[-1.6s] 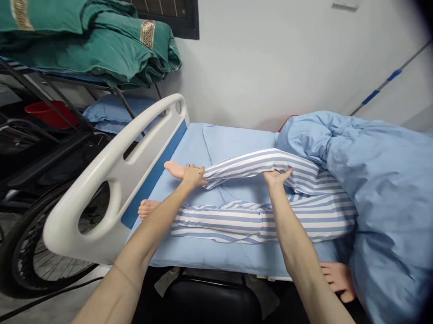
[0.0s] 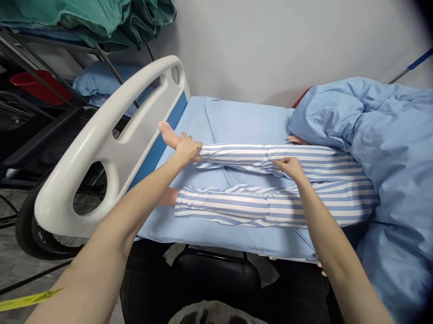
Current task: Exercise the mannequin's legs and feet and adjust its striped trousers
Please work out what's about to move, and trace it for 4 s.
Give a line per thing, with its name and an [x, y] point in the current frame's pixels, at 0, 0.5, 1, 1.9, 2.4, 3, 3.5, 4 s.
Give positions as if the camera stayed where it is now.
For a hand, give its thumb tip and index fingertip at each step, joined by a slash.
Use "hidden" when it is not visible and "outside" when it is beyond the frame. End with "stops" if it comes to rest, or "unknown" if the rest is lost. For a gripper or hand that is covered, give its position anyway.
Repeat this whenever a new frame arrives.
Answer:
mannequin leg in striped trousers: [256, 156] [255, 157] [265, 146] [284, 125] [255, 153] [252, 157] stops
left hand: [199, 161]/[196, 152] [199, 162]/[196, 155] [207, 156]/[200, 151] [229, 156]/[224, 151] [204, 154]/[199, 149] [204, 163]/[202, 154] [210, 196]/[211, 183] [192, 204]/[199, 193]
right hand: [273, 160]/[277, 166] [269, 165]/[268, 147] [278, 155]/[278, 134] [306, 136]/[309, 105] [271, 161]/[267, 141] [264, 165]/[262, 147] [263, 200]/[263, 178] [274, 222]/[267, 193]

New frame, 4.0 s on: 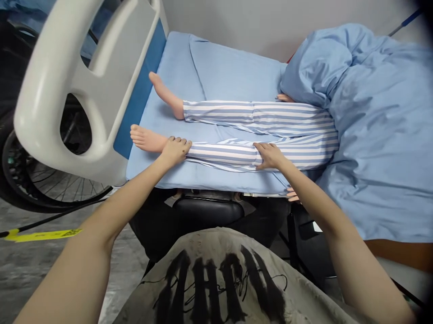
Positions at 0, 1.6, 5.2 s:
mannequin leg in striped trousers: [244, 156] [277, 141] [272, 144]
left hand: [184, 155]/[191, 146] [200, 144]/[197, 133] unknown
right hand: [257, 168]/[253, 144] [302, 164]/[300, 126] [302, 162]/[303, 127]

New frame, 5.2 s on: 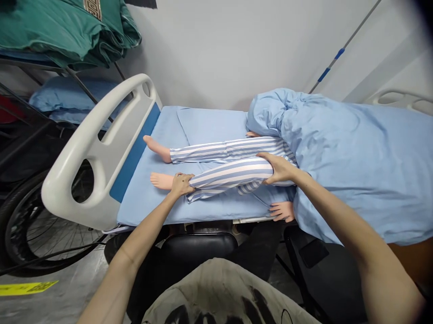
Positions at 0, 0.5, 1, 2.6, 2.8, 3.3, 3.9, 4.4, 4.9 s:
mannequin leg in striped trousers: [244, 171] [240, 173] [235, 175] [237, 177] [240, 176] [237, 177] [227, 181] [224, 184] [222, 185]
right hand: [263, 181]/[255, 155] [261, 183]/[253, 157] [252, 185]/[244, 163] [255, 186]/[246, 163] [257, 185]/[248, 161] [254, 186]/[246, 163] [242, 190]/[236, 171] [238, 191]/[233, 175] [236, 192]/[230, 176]

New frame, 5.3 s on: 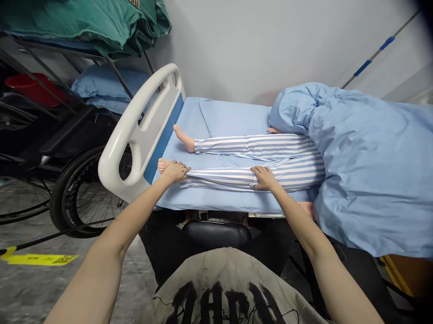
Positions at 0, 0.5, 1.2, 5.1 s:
left hand: [185, 176]/[188, 172] [185, 183]/[191, 170] [205, 184]/[206, 171] [204, 149]/[205, 139]
right hand: [255, 186]/[250, 169] [254, 187]/[254, 170] [221, 185]/[220, 174] [196, 143]/[197, 143]

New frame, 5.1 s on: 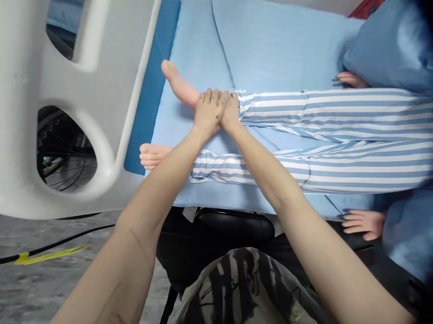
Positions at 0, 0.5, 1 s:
left hand: [226, 115]/[228, 94] [217, 115]/[218, 93] [225, 116]/[224, 94]

